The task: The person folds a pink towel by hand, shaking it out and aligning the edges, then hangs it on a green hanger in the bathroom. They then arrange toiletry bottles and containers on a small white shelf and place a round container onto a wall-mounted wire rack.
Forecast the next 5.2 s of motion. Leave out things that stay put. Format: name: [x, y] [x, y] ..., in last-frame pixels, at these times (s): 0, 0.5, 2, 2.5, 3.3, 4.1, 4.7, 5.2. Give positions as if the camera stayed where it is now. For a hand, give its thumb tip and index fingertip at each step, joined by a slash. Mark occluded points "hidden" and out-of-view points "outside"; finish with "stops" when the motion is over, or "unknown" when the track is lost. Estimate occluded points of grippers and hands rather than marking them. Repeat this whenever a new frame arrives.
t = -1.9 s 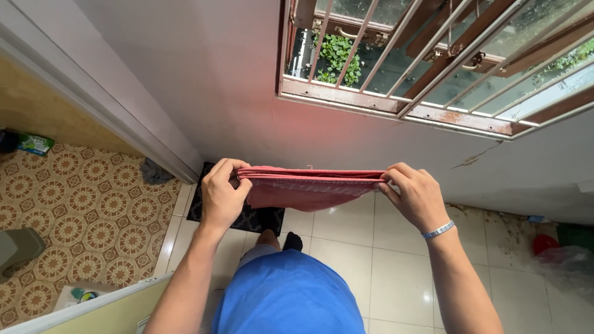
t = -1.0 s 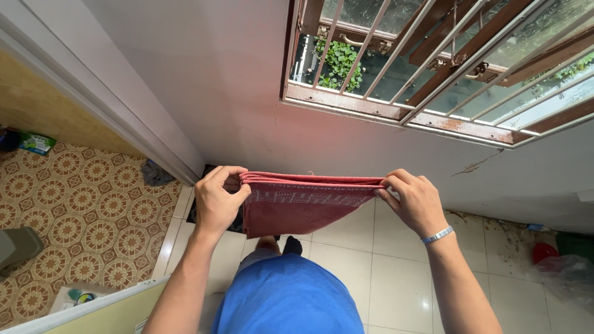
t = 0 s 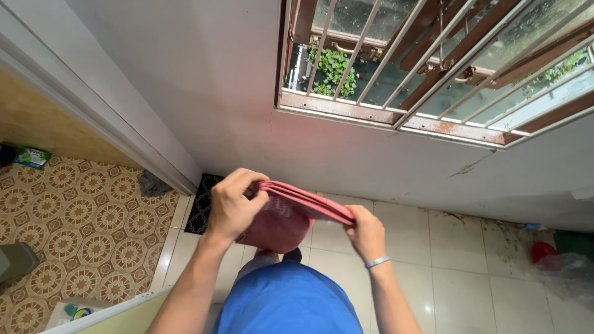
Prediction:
pink towel: [290, 213] [319, 195] [469, 212] [510, 204] [450, 187] [462, 179] [455, 171] [440, 160]
left hand: [264, 189]/[266, 177] [257, 168]/[257, 158] [424, 217]/[428, 207] [468, 200]/[468, 184] [415, 188]/[417, 175] [377, 211]/[380, 202] [316, 195]/[315, 191] [321, 177]/[318, 167]
right hand: [348, 223]/[345, 207] [382, 192]/[377, 190] [504, 199]/[509, 191] [560, 185]/[559, 181] [478, 162]/[484, 150] [560, 134]/[566, 129] outside [464, 141]/[475, 129]

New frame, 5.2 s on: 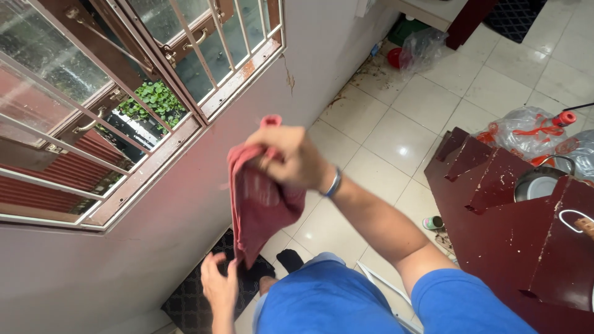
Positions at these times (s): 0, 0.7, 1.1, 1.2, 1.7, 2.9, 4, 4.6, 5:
pink towel: [262, 195] [262, 232] [253, 246] [253, 241] [319, 214] [277, 223] [156, 247] [196, 220] [218, 156]
left hand: [233, 257]/[221, 252] [199, 261]/[195, 260] [191, 279]/[182, 279] [194, 276]/[180, 279] [261, 266]/[233, 234] [271, 210]/[264, 201] [38, 262]/[23, 261] [40, 316]/[31, 304] [52, 183]/[31, 167]
right hand: [257, 159]/[250, 146] [303, 153]/[306, 161] [307, 170]/[312, 168] [304, 169]/[310, 168] [252, 239]/[257, 225] [254, 199]/[262, 182] [286, 194]/[280, 189] [308, 120]/[305, 118] [312, 93]/[314, 87]

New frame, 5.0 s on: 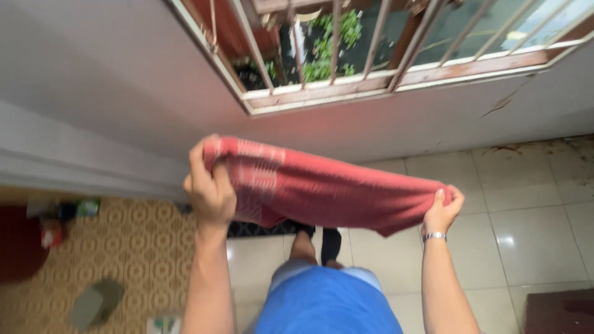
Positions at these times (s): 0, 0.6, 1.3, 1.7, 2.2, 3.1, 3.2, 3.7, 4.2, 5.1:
pink towel: [320, 191] [366, 207] [369, 185] [397, 185] [412, 202] [529, 191] [560, 216] [579, 235] [582, 221] [484, 230]
left hand: [214, 159]/[212, 142] [361, 169]/[325, 133] [351, 187]/[330, 181] [393, 176]/[371, 180] [343, 193]/[319, 198] [498, 248]/[463, 186] [492, 237]/[475, 194] [593, 307]/[577, 242] [533, 266]/[536, 239] [240, 164]/[250, 138]
right hand: [443, 185]/[451, 181] [352, 248]/[353, 218] [354, 223]/[410, 178] [425, 205]/[431, 175] [489, 209]/[490, 169] [509, 215]/[485, 192] [506, 229]/[495, 197] [558, 247]/[549, 238] [558, 260]/[560, 241] outside

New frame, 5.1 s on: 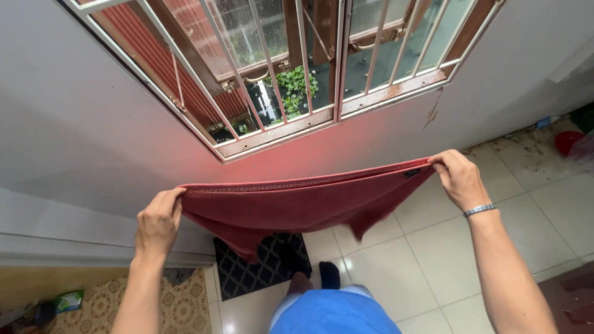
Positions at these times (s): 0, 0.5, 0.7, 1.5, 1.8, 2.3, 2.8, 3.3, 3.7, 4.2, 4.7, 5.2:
pink towel: [302, 204] [314, 196] [323, 195] [318, 179] [336, 155] [364, 169] [392, 166] [412, 122] [436, 106] [400, 120] [426, 47] outside
left hand: [179, 200]/[181, 186] [189, 205]/[189, 197] [192, 196]/[194, 189] [258, 182]/[255, 178] [321, 176]/[321, 167] [346, 178]/[353, 158] [354, 123]/[357, 110] [328, 120]/[330, 94] [329, 109]/[322, 82] [319, 147]/[324, 137] [423, 49]/[421, 43] outside
right hand: [436, 163]/[434, 158] [460, 157]/[458, 153] [469, 155]/[466, 153] [386, 178]/[378, 180] [350, 185]/[341, 178] [348, 182]/[356, 173] [455, 185]/[452, 176] [509, 118]/[502, 108] [547, 76]/[560, 59] [469, 85]/[485, 70] [442, 41]/[460, 19] outside

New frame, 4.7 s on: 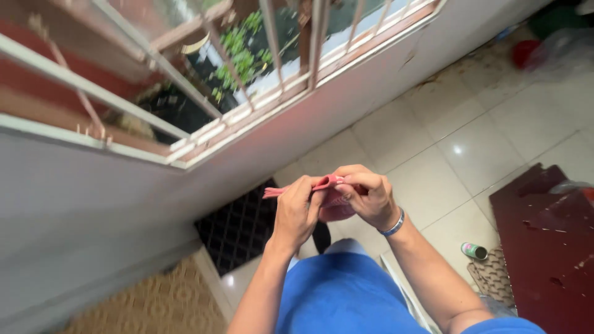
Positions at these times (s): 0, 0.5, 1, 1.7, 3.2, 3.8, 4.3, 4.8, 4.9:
pink towel: [327, 193] [364, 168] [305, 247] outside outside outside outside outside outside
left hand: [326, 189]/[324, 180] [374, 158]/[373, 153] [310, 249]/[299, 228] outside outside outside outside outside outside
right hand: [340, 186]/[351, 176] [369, 171]/[399, 152] [281, 268]/[299, 271] outside outside outside outside outside outside

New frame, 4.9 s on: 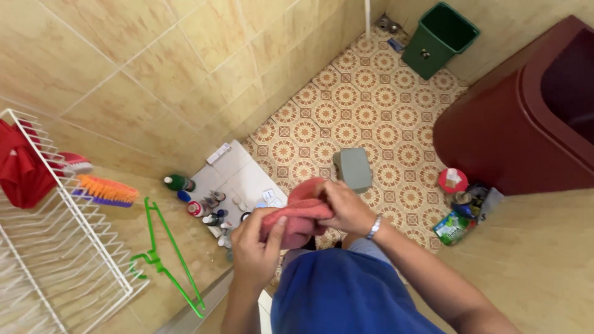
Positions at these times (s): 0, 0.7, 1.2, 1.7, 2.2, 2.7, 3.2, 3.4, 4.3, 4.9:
pink towel: [299, 215] [279, 151] [270, 194] [244, 250] [227, 278] [241, 225] [239, 133] [231, 125] [144, 275] outside
green plastic hanger: [171, 257] [171, 257] [171, 257] [171, 257] [171, 257] [171, 257] [76, 211] [109, 182] [124, 234] outside
left hand: [283, 217]/[276, 212] [275, 153]/[274, 145] [243, 210]/[238, 211] outside outside [142, 282]/[120, 292] [104, 267]/[96, 261] [146, 229]/[136, 222] [185, 271]/[178, 267] outside
right hand: [316, 220]/[317, 194] [300, 149]/[301, 142] [300, 173]/[288, 165] [267, 163]/[263, 158] [224, 218]/[215, 210] [231, 209]/[218, 172] [236, 132]/[229, 99] [218, 121]/[207, 93] [143, 287]/[98, 298] outside

